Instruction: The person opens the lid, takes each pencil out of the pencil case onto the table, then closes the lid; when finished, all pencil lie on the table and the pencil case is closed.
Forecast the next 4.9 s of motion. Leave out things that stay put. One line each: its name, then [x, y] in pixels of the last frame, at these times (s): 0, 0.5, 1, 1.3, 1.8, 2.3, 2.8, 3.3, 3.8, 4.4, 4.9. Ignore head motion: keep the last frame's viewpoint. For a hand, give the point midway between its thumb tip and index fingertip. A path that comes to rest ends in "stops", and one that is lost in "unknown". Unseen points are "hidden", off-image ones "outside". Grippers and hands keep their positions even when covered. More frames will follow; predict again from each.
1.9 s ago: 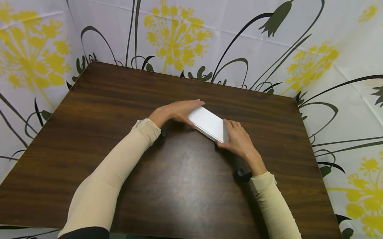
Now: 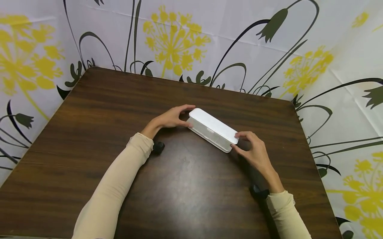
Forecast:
white pencil case lid: [214, 124] [224, 111] stops
yellow striped pencil: hidden [215, 130] [215, 130] [215, 130] [215, 130] [214, 130] [214, 128] [218, 124] [232, 130] [237, 146] [224, 162]
right hand: [226, 141] [240, 118] [245, 117] [235, 126] [222, 133] [219, 135] [219, 135] [223, 133] [238, 139] [245, 154] [234, 165]

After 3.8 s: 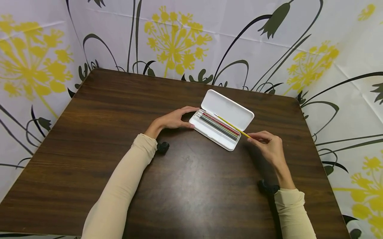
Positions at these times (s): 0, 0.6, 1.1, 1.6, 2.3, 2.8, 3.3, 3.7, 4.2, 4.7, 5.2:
yellow striped pencil: [234, 128] [239, 144] [227, 160] stops
right hand: [240, 137] [247, 152] [237, 164] [236, 160] [241, 144] [228, 129] [223, 132] [223, 132] [222, 133] [224, 131] [226, 129]

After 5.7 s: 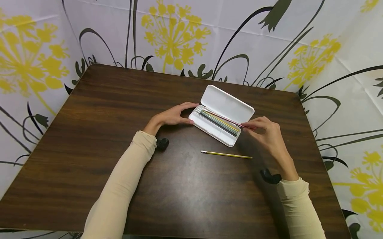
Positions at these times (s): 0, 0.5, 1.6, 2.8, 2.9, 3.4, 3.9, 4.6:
red striped pencil: [224, 119] [231, 148] [226, 159] stops
right hand: [236, 128] [243, 154] [239, 152] [221, 130] stops

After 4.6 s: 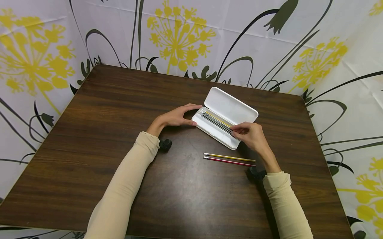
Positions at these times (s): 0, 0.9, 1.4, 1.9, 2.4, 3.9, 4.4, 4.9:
black pencil: [220, 123] [222, 126] [227, 159] stops
right hand: [224, 131] [231, 136] [239, 162] [239, 161] [238, 160] [224, 132] [225, 131] [234, 137]

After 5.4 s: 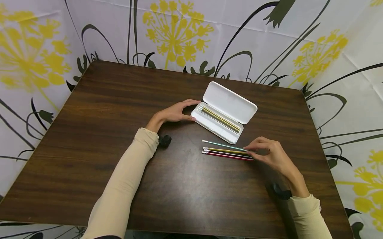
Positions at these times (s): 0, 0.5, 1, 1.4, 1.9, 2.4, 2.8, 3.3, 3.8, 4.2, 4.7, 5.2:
green striped pencil: [228, 146] [228, 158] stops
yellow striped pencil: [220, 120] [220, 120] [220, 120] [220, 120] [220, 120] [220, 120] [220, 120] [221, 113] [221, 123] [224, 144] [226, 162] [227, 162]
right hand: [239, 152] [238, 161] [236, 162] [235, 134] [228, 123] [224, 129] [223, 129] [227, 123] [232, 132] [236, 151] [237, 165] [237, 164]

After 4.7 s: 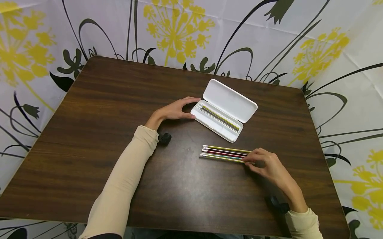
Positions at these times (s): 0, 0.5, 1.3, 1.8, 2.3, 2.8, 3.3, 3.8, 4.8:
yellow striped pencil: [220, 118] [220, 118] [220, 118] [220, 118] [221, 116] [220, 114] [226, 135] [230, 146] [228, 146]
right hand: [237, 162] [236, 162] [228, 124] [223, 125] [222, 125] [225, 123] [238, 142] [241, 152] [237, 152]

